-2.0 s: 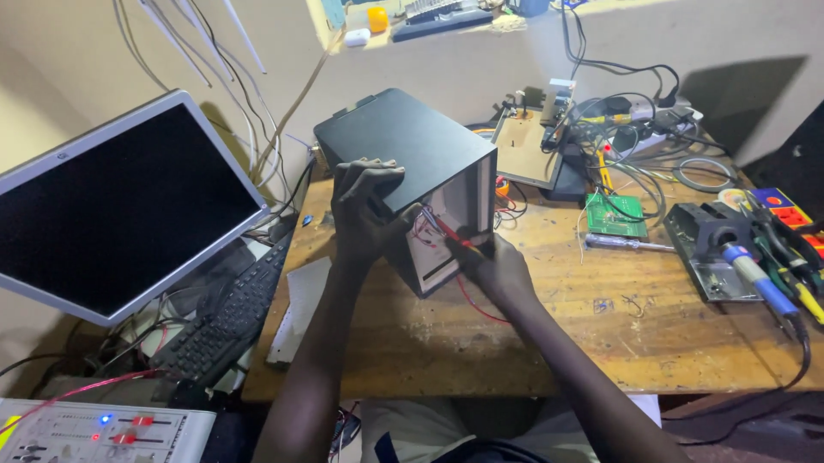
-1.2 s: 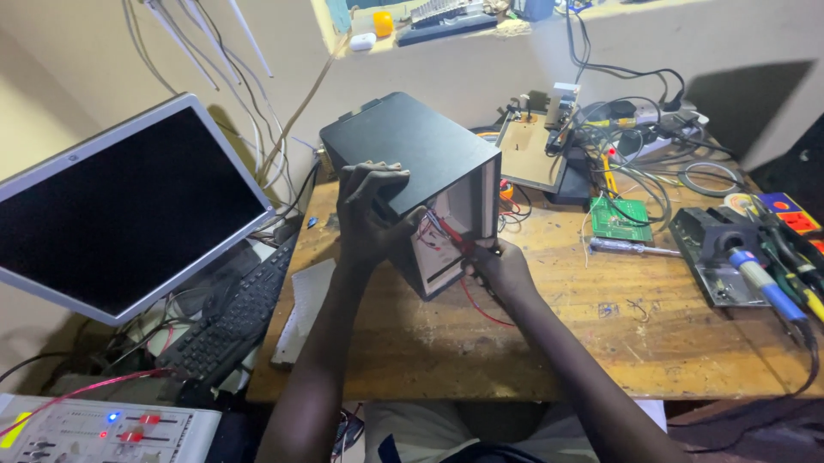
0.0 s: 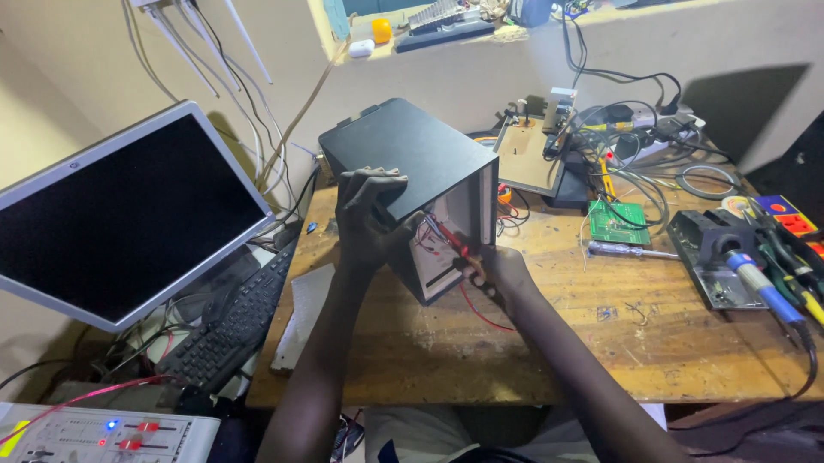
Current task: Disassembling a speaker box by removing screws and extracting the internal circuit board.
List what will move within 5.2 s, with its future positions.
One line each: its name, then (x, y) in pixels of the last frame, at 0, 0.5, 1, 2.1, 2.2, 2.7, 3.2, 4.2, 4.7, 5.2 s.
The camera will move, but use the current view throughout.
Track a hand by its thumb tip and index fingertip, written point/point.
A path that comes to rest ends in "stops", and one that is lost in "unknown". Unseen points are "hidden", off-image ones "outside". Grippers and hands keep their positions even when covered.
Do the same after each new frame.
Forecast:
left hand: (424, 214)/(403, 181) (418, 223)/(415, 178) (419, 221)/(415, 170) (453, 224)/(423, 226) (438, 228)/(424, 231) (457, 229)/(435, 223) (456, 228)/(456, 228) (451, 227)/(453, 230) (455, 220)/(447, 224) (444, 227)/(448, 220)
right hand: (469, 253)/(468, 257) (450, 264)/(466, 249) (455, 254)/(457, 252) (471, 258)/(487, 249) (482, 247)/(484, 259) (467, 254)/(488, 243) (468, 259)/(482, 238) (466, 251)/(467, 258) (462, 257)/(474, 246) (473, 268)/(486, 254)

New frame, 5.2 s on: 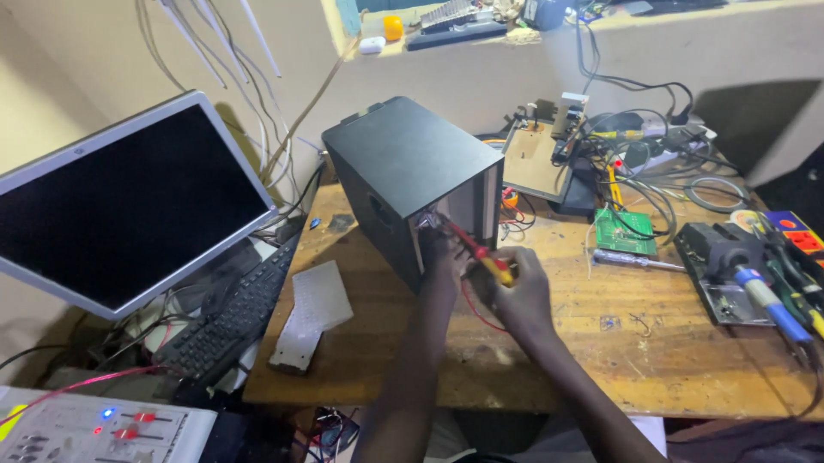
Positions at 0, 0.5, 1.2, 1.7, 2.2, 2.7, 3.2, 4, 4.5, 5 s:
black speaker box: (415, 188) (415, 188) (415, 188) (415, 188) (415, 188) (415, 188) (412, 181) (392, 183) stops
red and yellow screwdriver: (482, 253) (525, 263) (561, 277) stops
left hand: (449, 229)/(454, 222) (457, 233)/(459, 233) (466, 252)/(430, 214) (446, 216)/(434, 210) (446, 206)/(443, 207) (497, 231)/(496, 210) (473, 233)/(477, 216) (455, 227)/(452, 225) (455, 224)/(453, 222) (462, 222)/(457, 222)
right hand: (479, 273)/(493, 259) (530, 288)/(542, 266) (575, 295)/(581, 276) (443, 222)/(447, 196) (459, 207)/(455, 209) (488, 218)/(479, 205) (451, 251)/(449, 245) (421, 235)/(425, 227) (462, 255)/(458, 245) (481, 260)/(473, 246)

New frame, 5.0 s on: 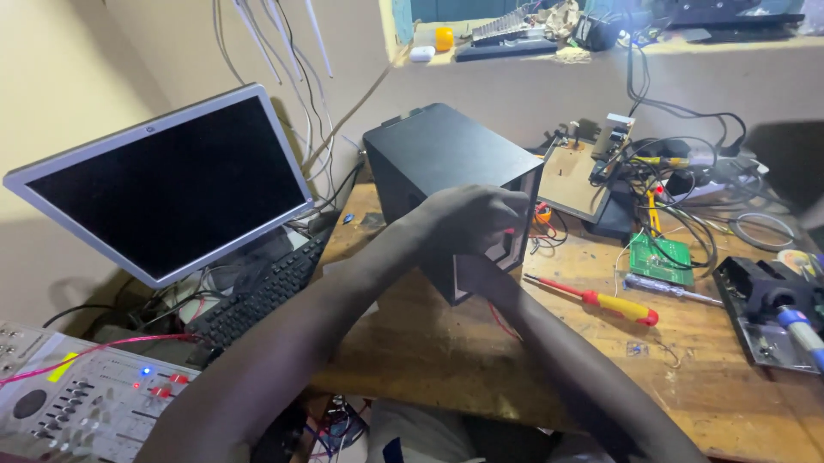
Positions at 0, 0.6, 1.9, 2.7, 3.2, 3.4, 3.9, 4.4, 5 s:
right hand: (512, 274)/(505, 259) (518, 282)/(510, 261) (463, 248)/(459, 224) (479, 235)/(465, 238) (487, 229)/(474, 229) (495, 231)/(482, 233) (481, 240)/(465, 246) (465, 260)/(466, 241) (664, 287)/(651, 286)

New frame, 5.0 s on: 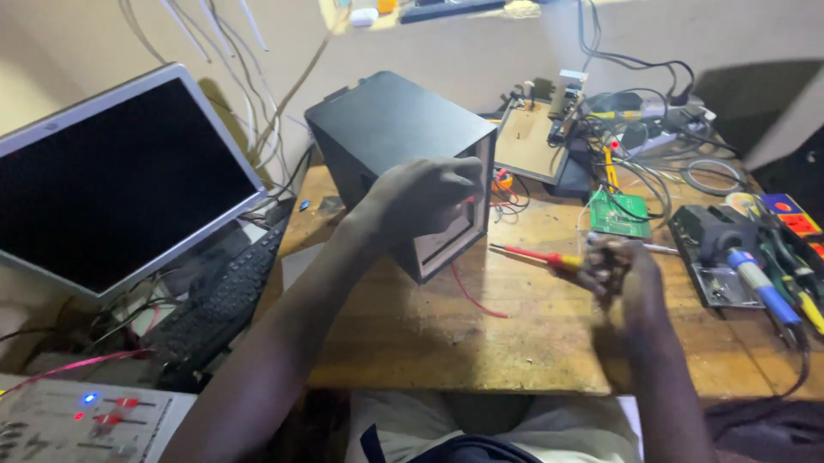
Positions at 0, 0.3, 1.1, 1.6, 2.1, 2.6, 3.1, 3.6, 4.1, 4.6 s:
black speaker box: (406, 163) (406, 160) (398, 158) (400, 151) (399, 151) (394, 154) (399, 151) (403, 154) (409, 156) (427, 155)
left hand: (457, 200)/(460, 204) (460, 199)/(467, 204) (478, 190)/(498, 195) (481, 136)/(486, 137) (472, 128)/(480, 127) (465, 131)/(475, 126) (452, 126)/(460, 113) (353, 120)/(313, 103) (351, 110)/(320, 103) (352, 98)/(340, 90)
right hand: (612, 242)/(601, 243) (686, 252)/(668, 247) (655, 275)/(638, 261) (483, 212)/(484, 200) (426, 218)/(441, 190) (469, 217)/(458, 207) (482, 201)/(482, 194) (482, 203)/(480, 190) (486, 187)/(498, 165) (485, 177)/(488, 181)

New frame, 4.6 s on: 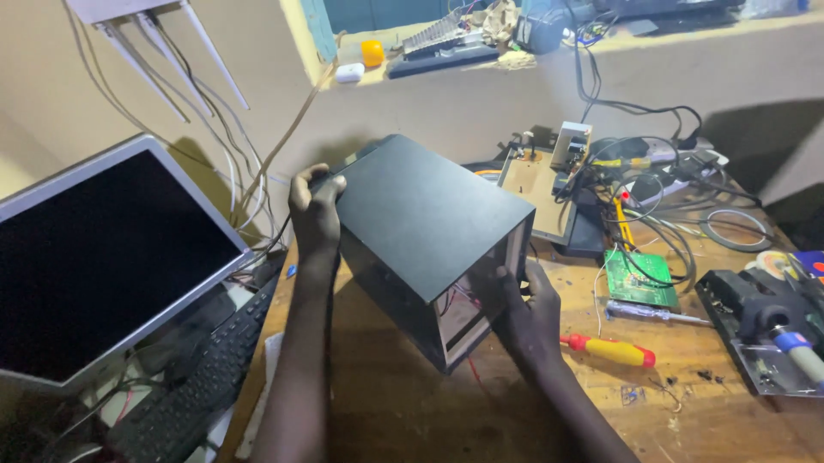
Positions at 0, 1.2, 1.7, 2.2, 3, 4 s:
black speaker box: (425, 240) (428, 246) (425, 245) (425, 242) (428, 240) (403, 235)
left hand: (338, 181)/(324, 169) (371, 163)/(376, 166) (369, 155)/(387, 149) (368, 150)/(389, 143) (371, 151)/(385, 141) (347, 137)/(359, 125)
right hand: (493, 267)/(495, 266) (507, 273)/(510, 263) (504, 274)/(506, 265) (505, 271)/(506, 264) (504, 269)/(502, 283) (495, 263)/(507, 247)

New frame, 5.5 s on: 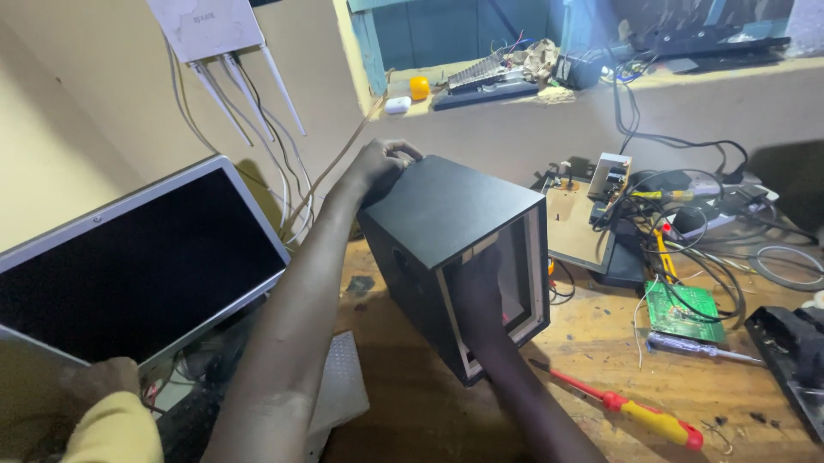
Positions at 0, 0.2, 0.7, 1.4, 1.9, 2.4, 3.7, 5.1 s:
black speaker box: (453, 257) (453, 259) (455, 270) (444, 268) (452, 275) (476, 293) (479, 303) (502, 293)
red and yellow screwdriver: (615, 401) (615, 401) (613, 399) (640, 349) (653, 443) (653, 443) hidden (664, 371)
left hand: (403, 162)/(421, 152) (408, 164)/(425, 156) (412, 168)/(428, 166) (417, 171)/(425, 164) (412, 171)/(398, 178) (382, 213)/(383, 210) (397, 240)/(390, 243) (390, 266)/(392, 233)
right hand: (450, 262)/(464, 248) (474, 291)/(478, 275) (592, 396)/(587, 367) (634, 360)/(639, 337) (498, 323)/(516, 327) (576, 311)/(553, 309) (577, 305)/(567, 349) (695, 381)/(693, 370)

